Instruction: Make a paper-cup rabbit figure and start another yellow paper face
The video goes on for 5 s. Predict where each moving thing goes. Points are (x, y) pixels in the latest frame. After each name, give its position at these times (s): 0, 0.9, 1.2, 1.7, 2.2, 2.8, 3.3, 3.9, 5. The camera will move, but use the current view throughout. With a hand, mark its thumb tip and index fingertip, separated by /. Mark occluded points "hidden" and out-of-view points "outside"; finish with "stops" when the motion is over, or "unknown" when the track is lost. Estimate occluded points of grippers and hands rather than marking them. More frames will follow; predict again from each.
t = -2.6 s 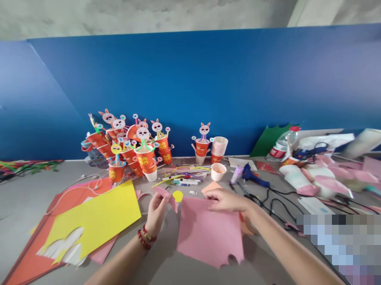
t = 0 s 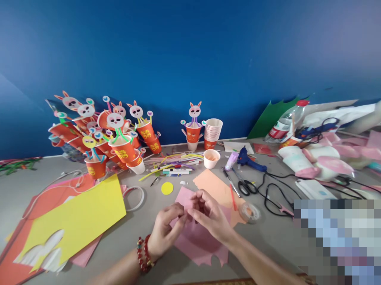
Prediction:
small pink paper strip: (188, 213) (188, 216) (186, 215) (188, 213) (188, 211) (189, 207) stops
left hand: (185, 215)/(187, 225) (188, 217)/(189, 224) (184, 214)/(187, 225) (189, 217)/(190, 226) (191, 213)/(193, 226) (192, 211)/(194, 224) (192, 213)/(192, 222) (192, 211)/(190, 219) (186, 205)/(185, 217)
right hand: (189, 208)/(192, 206) (188, 206)/(194, 214) (188, 205)/(192, 214) (188, 203)/(194, 213) (190, 203)/(195, 211) (191, 201)/(196, 211) (192, 200)/(197, 208) (195, 199)/(199, 207) (195, 200)/(202, 207)

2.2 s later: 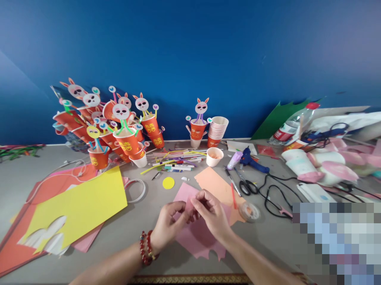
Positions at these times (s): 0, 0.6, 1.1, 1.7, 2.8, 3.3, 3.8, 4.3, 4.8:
small pink paper strip: (190, 206) (191, 202) (193, 202) (193, 201) (192, 199) (185, 202) (183, 203) (184, 202) (180, 202)
black-handled scissors: (245, 184) (245, 184) (245, 184) (245, 184) (245, 184) (245, 184) (245, 185) (270, 185) (187, 210)
left hand: (193, 208)/(194, 220) (194, 206)/(195, 219) (194, 208)/(193, 217) (194, 206)/(191, 214) (188, 200)/(186, 211) (189, 203)/(189, 207) (188, 200)/(186, 208) (188, 201)/(187, 209) (181, 204)/(176, 211)
right hand: (193, 198)/(196, 207) (194, 197)/(198, 206) (195, 196)/(199, 203) (197, 194)/(200, 203) (198, 196)/(204, 203) (192, 200)/(195, 207) (250, 187)/(252, 190) (273, 186)/(276, 192) (187, 219)/(190, 219)

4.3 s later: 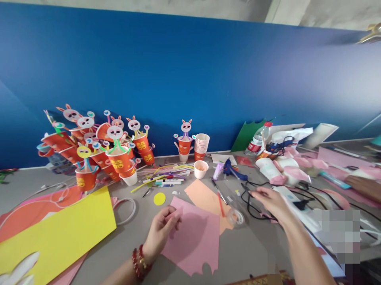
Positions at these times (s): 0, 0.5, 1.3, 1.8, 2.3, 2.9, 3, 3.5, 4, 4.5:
small pink paper strip: (176, 214) (171, 213) (174, 216) (175, 219) (175, 213) (157, 204) stops
black-handled scissors: (248, 191) (178, 222) (188, 197) (190, 197) (193, 197) (176, 216) stops
left hand: (179, 212)/(178, 221) (172, 214)/(168, 222) (178, 217)/(172, 225) (181, 219)/(177, 227) (177, 215)/(180, 219) (163, 201)/(165, 209) stops
right hand: (250, 191)/(253, 196) (179, 231)/(182, 230) (183, 209)/(187, 205) (180, 216)/(185, 208) (181, 211)/(187, 206) (173, 227)/(180, 229) (172, 227)/(180, 229) (171, 227)/(184, 228) stops

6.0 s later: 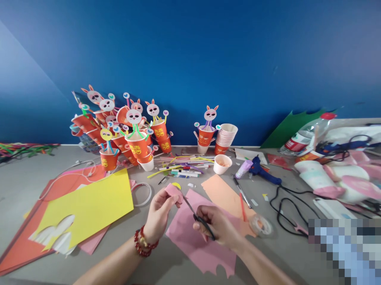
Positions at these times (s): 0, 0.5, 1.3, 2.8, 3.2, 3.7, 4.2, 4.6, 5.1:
small pink paper strip: (174, 193) (174, 193) (176, 192) (183, 193) (184, 193) (179, 196) stops

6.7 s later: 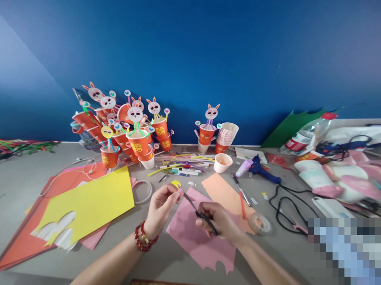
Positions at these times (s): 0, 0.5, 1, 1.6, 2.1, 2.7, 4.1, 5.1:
small pink paper strip: (180, 193) (179, 193) (179, 193) (181, 195) (181, 195) (180, 195) (195, 207) (182, 198)
black-handled scissors: (197, 211) (198, 212) (198, 212) (199, 212) (199, 212) (199, 212) (210, 198) (196, 209)
left hand: (178, 190)/(178, 199) (178, 189)/(178, 198) (177, 189)/(177, 197) (180, 192)/(179, 201) (180, 191)/(179, 200) (177, 190)/(178, 198) (193, 204)/(193, 213) (184, 196)/(183, 201)
right hand: (193, 222)/(208, 220) (192, 225)/(207, 221) (193, 227)/(208, 221) (195, 228)/(212, 219) (194, 227)/(211, 219) (194, 227)/(212, 220) (193, 210)/(201, 205) (192, 221)/(202, 221)

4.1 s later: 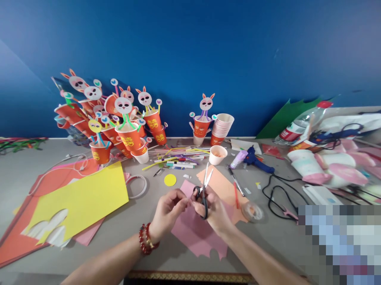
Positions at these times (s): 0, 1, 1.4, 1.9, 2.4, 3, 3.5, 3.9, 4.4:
small pink paper strip: (189, 200) (175, 192) (175, 192) (175, 193) (176, 193) (180, 192) (184, 196) (189, 202) (190, 200)
black-handled scissors: (204, 190) (190, 202) (190, 204) (190, 204) (191, 204) (195, 193) (201, 189) (200, 191) (200, 187)
left hand: (187, 197)/(187, 206) (177, 190)/(176, 195) (177, 190)/(175, 196) (178, 190)/(176, 196) (178, 191)/(175, 196) (181, 191)/(179, 196) (186, 194)/(183, 201) (191, 202)/(188, 208) (191, 200)/(187, 206)
right hand: (186, 203)/(195, 198) (186, 214)/(196, 213) (186, 215)/(199, 213) (186, 217)/(201, 212) (185, 217)/(203, 210) (190, 204)/(195, 203) (189, 202)/(194, 196) (189, 204)/(195, 197) (190, 199)/(197, 196)

